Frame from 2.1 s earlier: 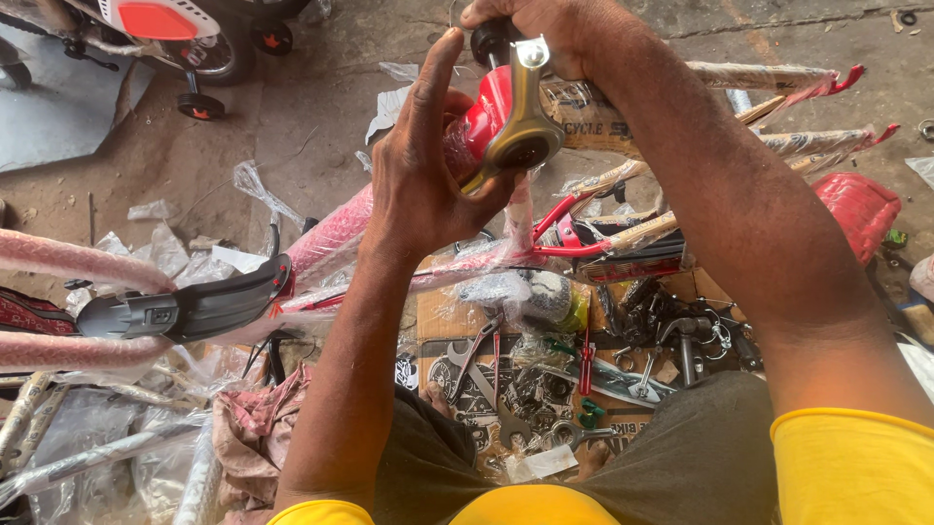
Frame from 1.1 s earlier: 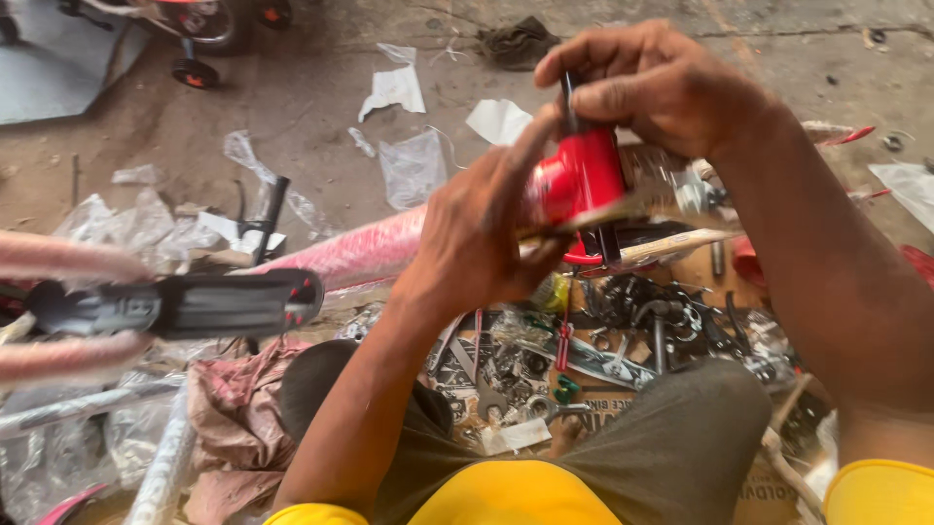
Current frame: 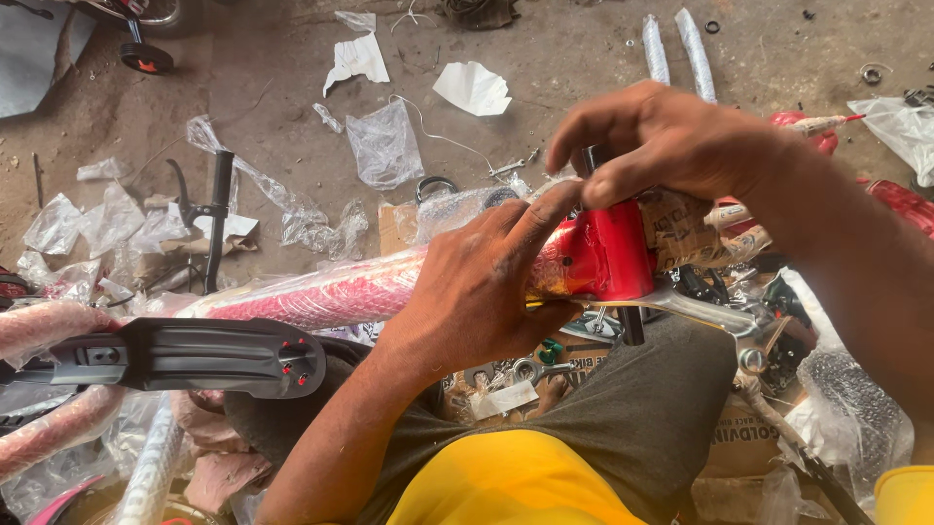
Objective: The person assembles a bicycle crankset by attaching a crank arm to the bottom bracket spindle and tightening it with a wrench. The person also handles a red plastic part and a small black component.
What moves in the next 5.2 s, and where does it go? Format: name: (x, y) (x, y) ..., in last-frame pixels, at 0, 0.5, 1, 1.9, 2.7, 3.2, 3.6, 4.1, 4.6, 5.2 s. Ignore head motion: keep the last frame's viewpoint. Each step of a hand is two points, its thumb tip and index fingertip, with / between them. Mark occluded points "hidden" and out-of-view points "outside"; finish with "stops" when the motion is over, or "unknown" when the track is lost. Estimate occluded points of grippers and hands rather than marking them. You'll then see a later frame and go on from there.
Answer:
red bicycle frame in protective wrap: (382, 286) (383, 284) (381, 287) (381, 289) (381, 292) (368, 284) (440, 275) (445, 294) (452, 305) (459, 303)
small black bearing cup: (600, 201) (605, 196) (597, 201) (592, 203) (603, 208) (602, 178) hidden hidden hidden hidden
left hand: (582, 311)/(570, 177) (574, 317)/(562, 186) (570, 319)/(566, 199) (564, 313)/(565, 198) (571, 317)/(560, 209) (554, 265)/(553, 183) (571, 182)/(631, 160) (653, 191)/(635, 189) (658, 211)/(632, 207) (666, 210)/(644, 205)
right hand: (600, 197)/(562, 178) (591, 190)/(550, 171) (591, 203)/(559, 182) (588, 204)/(549, 175) (603, 205)/(548, 183) (605, 125)/(592, 123) (618, 127)/(610, 111) (653, 167)/(649, 119) (664, 170)/(665, 129) (661, 168)/(659, 135)

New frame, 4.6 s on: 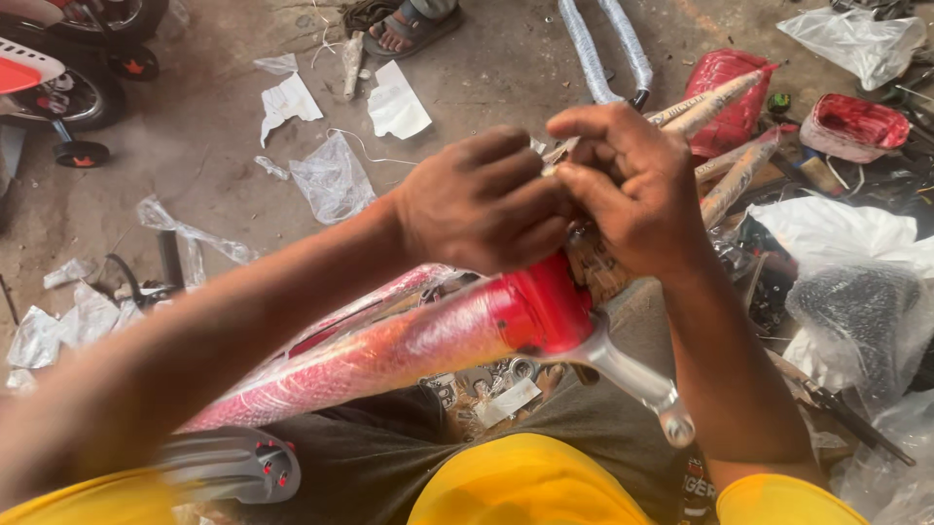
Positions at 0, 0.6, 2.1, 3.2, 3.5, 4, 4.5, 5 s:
left hand: (573, 210)/(546, 213) (576, 210)/(553, 212) (572, 216)/(568, 211) (542, 225)/(533, 212) (546, 240)/(529, 211) (542, 212)/(532, 200) (535, 269)/(584, 209) (542, 222)/(544, 198)
right hand: (571, 166)/(559, 128) (567, 166)/(555, 135) (561, 157)/(552, 128) (563, 160)/(555, 131) (560, 157)/(552, 127) (580, 115)/outside (534, 136)/outside (533, 139)/(500, 95)

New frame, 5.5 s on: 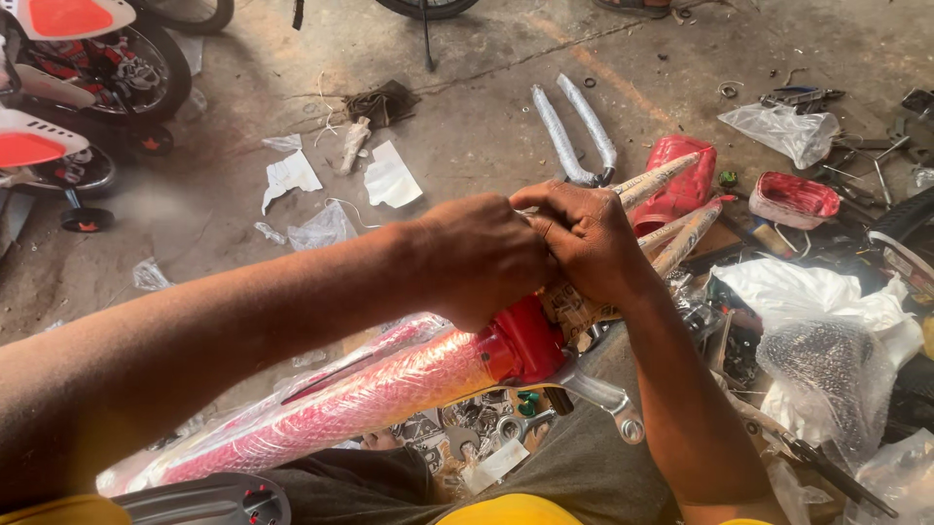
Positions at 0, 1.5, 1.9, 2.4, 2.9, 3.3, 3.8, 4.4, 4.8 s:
left hand: (491, 319)/(511, 282) (522, 270)/(508, 254) (497, 292)/(511, 254) (521, 265)/(511, 260) (532, 238)/(513, 247) (501, 291)/(491, 266) (506, 282)/(507, 255) (522, 268)/(512, 258) (538, 257)/(508, 262)
right hand: (533, 215)/(514, 199) (520, 199)/(511, 190) (514, 201)/(509, 194) (511, 205)/(506, 197) (509, 205)/(507, 197) (514, 204)/(507, 197) (513, 198)/(509, 196) (513, 203)/(510, 198) (514, 208)/(511, 199)

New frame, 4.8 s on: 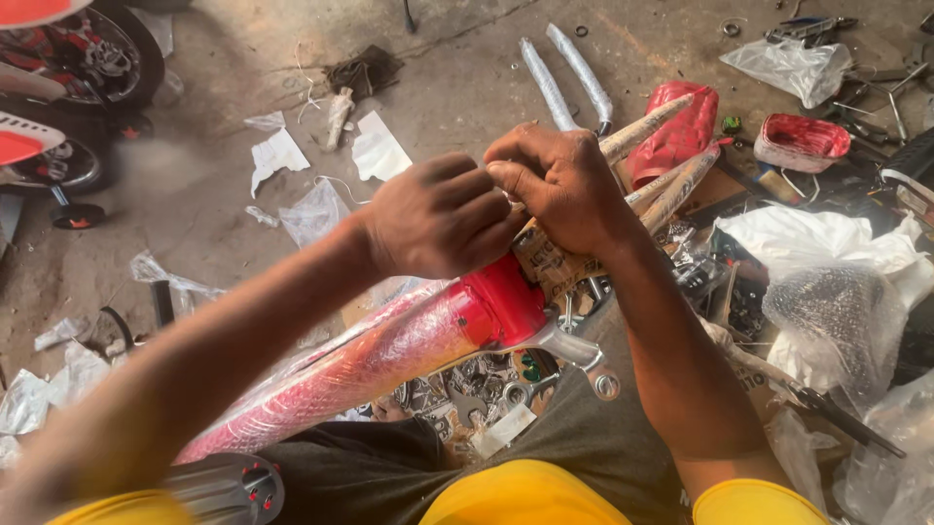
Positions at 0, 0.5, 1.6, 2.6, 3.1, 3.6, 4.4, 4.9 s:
red bicycle frame in protective wrap: (368, 359) (360, 358) (361, 355) hidden hidden (262, 237) (198, 231) (198, 231)
red-handled plier wrench: hidden hidden hidden (420, 357) (420, 357) (427, 348) (428, 266) (437, 259)
left hand: (523, 218)/(493, 226) (501, 233)/(485, 220) (496, 239)/(478, 224) unknown

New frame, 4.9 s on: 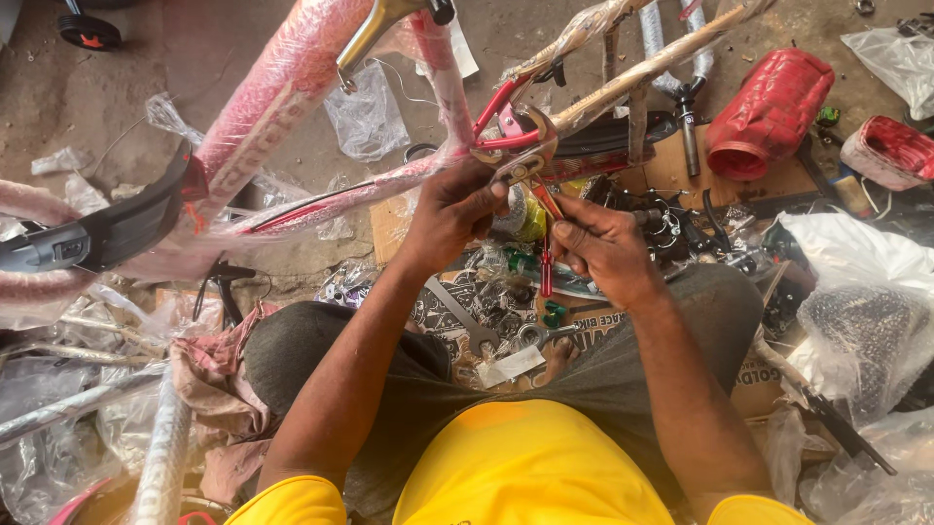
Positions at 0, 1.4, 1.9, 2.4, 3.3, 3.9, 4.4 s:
red bicycle frame in protective wrap: (285, 85) (285, 85) (356, 100) (384, 175) (405, 183) (414, 198) (416, 199)
red-handled plier wrench: (531, 178) (617, 228) (820, 120) outside hidden outside outside
left hand: (498, 185)/(508, 189) (398, 70)/(405, 75) outside outside/(512, 6) (485, 22)/(517, 51) (520, 39)/(540, 75) (489, 7)/(509, 50)
right hand: (560, 227)/(543, 196) (630, 207)/(618, 200) outside/(928, 63) outside outside outside outside

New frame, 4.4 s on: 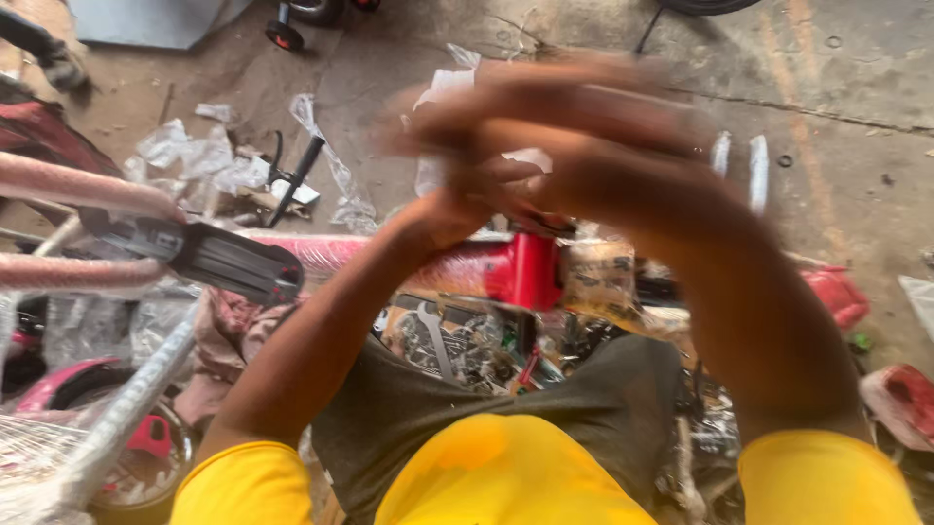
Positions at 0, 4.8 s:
red bicycle frame in protective wrap: (423, 271) (362, 273)
left hand: (533, 165)/(544, 192) (507, 234)/(509, 205)
right hand: (459, 177)/(421, 134) (575, 201)/(568, 198)

